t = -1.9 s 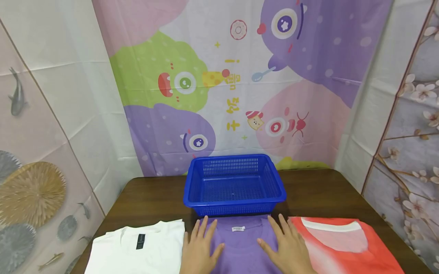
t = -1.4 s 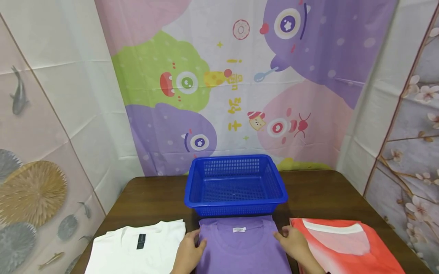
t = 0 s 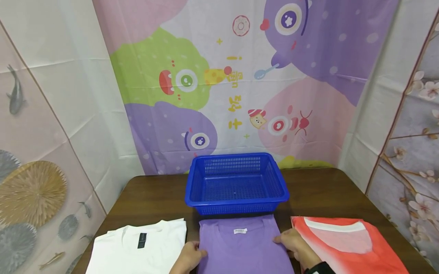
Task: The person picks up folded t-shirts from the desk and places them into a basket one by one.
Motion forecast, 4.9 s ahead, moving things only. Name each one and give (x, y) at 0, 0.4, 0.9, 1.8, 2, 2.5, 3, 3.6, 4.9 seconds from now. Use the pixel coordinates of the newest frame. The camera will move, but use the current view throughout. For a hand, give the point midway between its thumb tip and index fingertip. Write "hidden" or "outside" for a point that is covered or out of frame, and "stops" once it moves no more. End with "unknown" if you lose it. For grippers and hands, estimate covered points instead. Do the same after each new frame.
purple folded t-shirt: (244, 251) (244, 252) (244, 252) (243, 251) (244, 250) (243, 248) (244, 247) (243, 244) (241, 222)
left hand: (204, 243) (206, 240) (207, 236) (208, 232) (209, 230) (209, 230) (207, 232) (205, 230) (201, 206)
right hand: (268, 236) (271, 233) (268, 230) (264, 229) (264, 228) (266, 228) (267, 229) (269, 226) (272, 203)

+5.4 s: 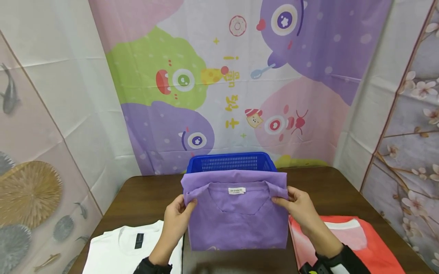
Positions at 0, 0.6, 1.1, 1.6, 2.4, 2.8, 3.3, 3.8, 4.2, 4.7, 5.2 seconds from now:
purple folded t-shirt: (237, 211) (236, 195) (235, 182) (234, 174) (233, 169) (235, 173) (235, 177) (233, 179) (232, 180) (230, 180) (228, 182)
left hand: (195, 197) (194, 182) (194, 171) (193, 164) (197, 157) (199, 164) (199, 172) (197, 177) (196, 179) (196, 181) (197, 186)
right hand: (268, 193) (268, 176) (266, 166) (265, 158) (263, 155) (264, 161) (263, 168) (261, 173) (258, 174) (255, 175) (252, 179)

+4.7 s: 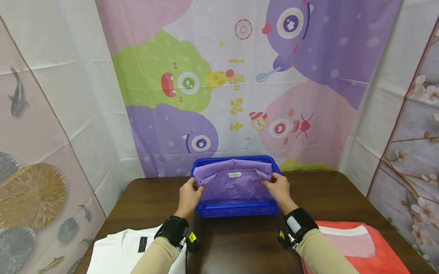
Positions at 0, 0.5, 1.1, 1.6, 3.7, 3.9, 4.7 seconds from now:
right hand: (260, 179) (257, 183) (258, 185) (262, 184) (262, 198) (264, 194) (259, 193)

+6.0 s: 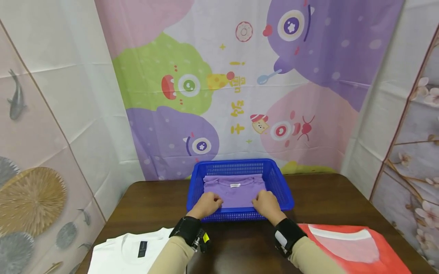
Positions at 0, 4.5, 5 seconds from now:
white folded t-shirt: (136, 257) (179, 264) (204, 264)
right hand: (252, 200) (221, 256) (245, 257)

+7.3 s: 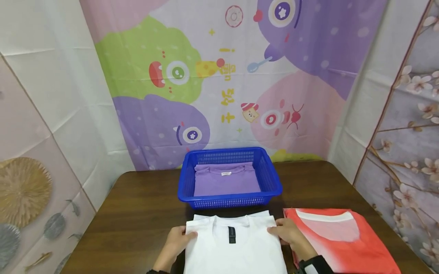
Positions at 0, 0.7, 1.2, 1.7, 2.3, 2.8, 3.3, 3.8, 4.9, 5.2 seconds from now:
white folded t-shirt: (235, 248) (234, 244) (234, 240) (235, 233) (234, 221) (234, 206) (234, 191) (231, 177) (229, 166) (230, 171)
left hand: (194, 228) (194, 223) (195, 220) (195, 216) (193, 207) (192, 195) (191, 180) (187, 168) (191, 158) (193, 164)
right hand: (264, 224) (267, 222) (268, 218) (270, 213) (270, 203) (272, 191) (272, 176) (270, 162) (264, 154) (263, 159)

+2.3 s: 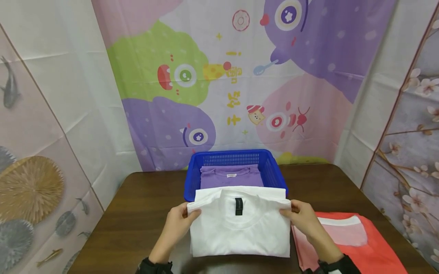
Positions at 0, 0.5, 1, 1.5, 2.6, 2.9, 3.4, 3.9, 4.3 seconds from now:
white folded t-shirt: (239, 222) (240, 207) (240, 192) (237, 178) (235, 167) (236, 173) (236, 176) stops
left hand: (199, 207) (198, 196) (197, 181) (194, 169) (198, 159) (199, 165) (200, 169) (200, 171) (203, 172)
right hand: (276, 205) (278, 193) (278, 178) (276, 163) (270, 156) (269, 161) (268, 166) (268, 169) (265, 170)

